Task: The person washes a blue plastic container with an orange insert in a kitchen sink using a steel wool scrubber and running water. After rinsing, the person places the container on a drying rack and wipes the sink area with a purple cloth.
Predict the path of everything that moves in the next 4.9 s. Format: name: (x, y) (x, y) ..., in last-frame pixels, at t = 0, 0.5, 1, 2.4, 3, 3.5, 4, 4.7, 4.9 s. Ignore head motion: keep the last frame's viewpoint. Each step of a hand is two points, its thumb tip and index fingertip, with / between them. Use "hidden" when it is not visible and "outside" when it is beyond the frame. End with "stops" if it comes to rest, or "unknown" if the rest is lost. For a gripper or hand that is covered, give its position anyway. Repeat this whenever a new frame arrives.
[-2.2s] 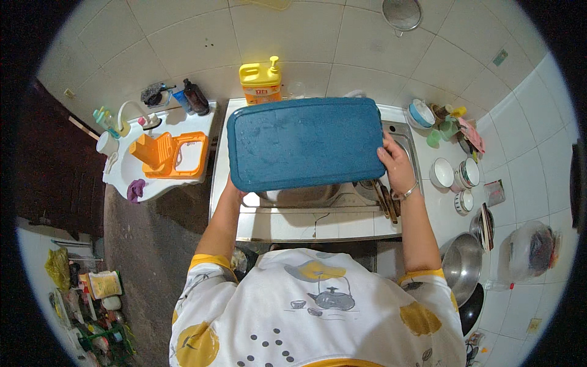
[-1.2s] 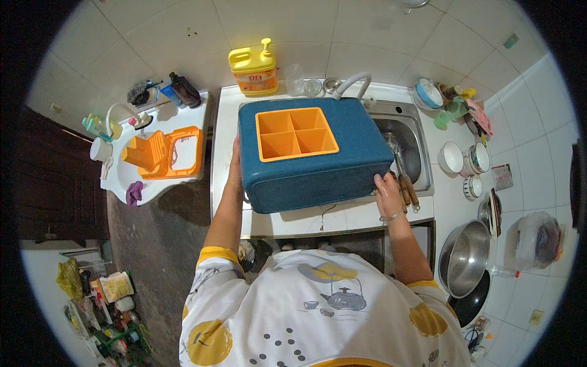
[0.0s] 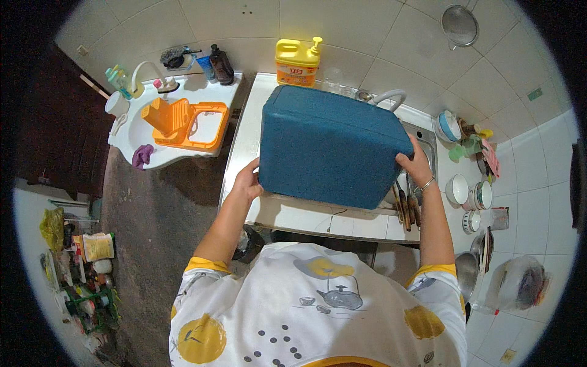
blue plastic container with orange insert: (332, 147) (332, 146) (340, 151) (334, 138) (352, 78) (360, 65) (352, 62) (363, 104) (353, 117)
left hand: (259, 159)/(268, 160) (254, 162)/(260, 167) (272, 166)/(271, 155) (240, 173)/(233, 147) (254, 117)/(246, 95) (258, 98)/(248, 64) (260, 111)/(249, 86) (286, 148)/(276, 120) (288, 160)/(279, 128)
right hand: (396, 155)/(402, 133) (398, 118)/(394, 128) (393, 115)/(394, 113) (399, 183)/(405, 166) (419, 133)/(428, 117) (429, 121)/(434, 107) (431, 119)/(440, 98) (424, 130)/(411, 120) (414, 134)/(401, 124)

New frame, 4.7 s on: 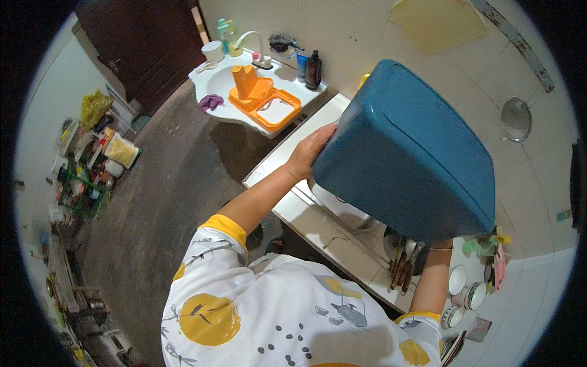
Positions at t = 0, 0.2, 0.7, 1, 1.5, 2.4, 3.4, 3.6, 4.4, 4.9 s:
blue plastic container with orange insert: (408, 154) (395, 161) (383, 174) (390, 165) (366, 184) (272, 136) (191, 67) (204, 70) (212, 70) (209, 75)
left hand: (332, 154)/(336, 127) (328, 165)/(335, 134) (317, 145)/(322, 141) (311, 128)/(325, 135) (291, 144)/(304, 146) (202, 111)/(217, 114) (171, 92)/(181, 91) (183, 96)/(192, 97) (191, 97)/(201, 99) (183, 104)/(193, 109)
right hand: (449, 205)/(443, 192) (439, 204)/(433, 192) (421, 216)/(415, 204) (428, 223)/(424, 209) (408, 233)/(408, 220) (330, 196)/(324, 180) (229, 62)/(229, 68) (239, 73)/(246, 77) (218, 113)/(222, 106) (223, 114)/(231, 112)

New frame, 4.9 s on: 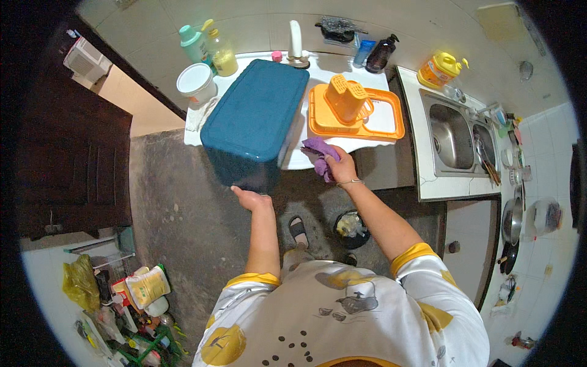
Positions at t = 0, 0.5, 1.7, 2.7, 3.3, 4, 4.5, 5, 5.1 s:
blue plastic container with orange insert: (255, 121) (263, 110) (284, 117) stops
purple cloth: (321, 156) (348, 162) (431, 177) (481, 178) (478, 180) (493, 184) (499, 184) (496, 224) (497, 230)
left hand: (231, 186)/(241, 181) (236, 166)/(245, 163) (419, 166)/(414, 157) (472, 191)/(473, 183) (466, 199)/(471, 184) (483, 194)/(486, 183) (489, 190)/(492, 188) (498, 214)/(497, 218) (500, 219)/(498, 223)
right hand: (326, 156)/(328, 147) (352, 162)/(353, 154) (420, 192)/(421, 178) (474, 192)/(477, 180) (469, 199)/(471, 188) (488, 192)/(488, 185) (492, 194)/(493, 191) (493, 231)/(489, 230) (493, 238)/(493, 236)

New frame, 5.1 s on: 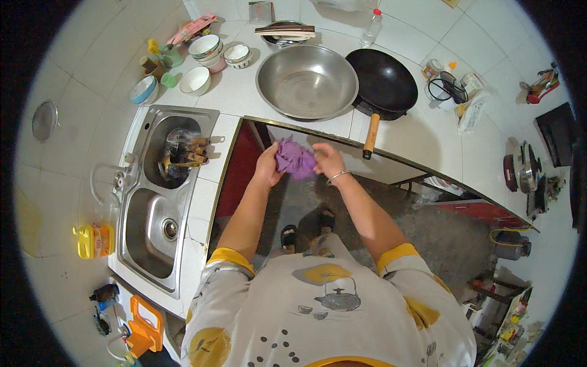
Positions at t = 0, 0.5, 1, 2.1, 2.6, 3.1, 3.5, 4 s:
purple cloth: (295, 158) (324, 130) (349, 138) (407, 150) (405, 146) (468, 177) (492, 197) (507, 205)
left hand: (279, 143)/(289, 141) (321, 134)/(317, 126) (351, 152)/(347, 144) (397, 149)/(392, 143) (396, 153)/(400, 146) (460, 183)/(464, 180) (486, 204)/(490, 199) (501, 208)/(504, 205)
right hand: (315, 154)/(314, 148) (325, 180)/(327, 157) (382, 223)/(382, 215) (432, 191)/(430, 187) (409, 166)/(407, 152) (466, 194)/(469, 184) (488, 212)/(491, 203) (505, 216)/(507, 209)

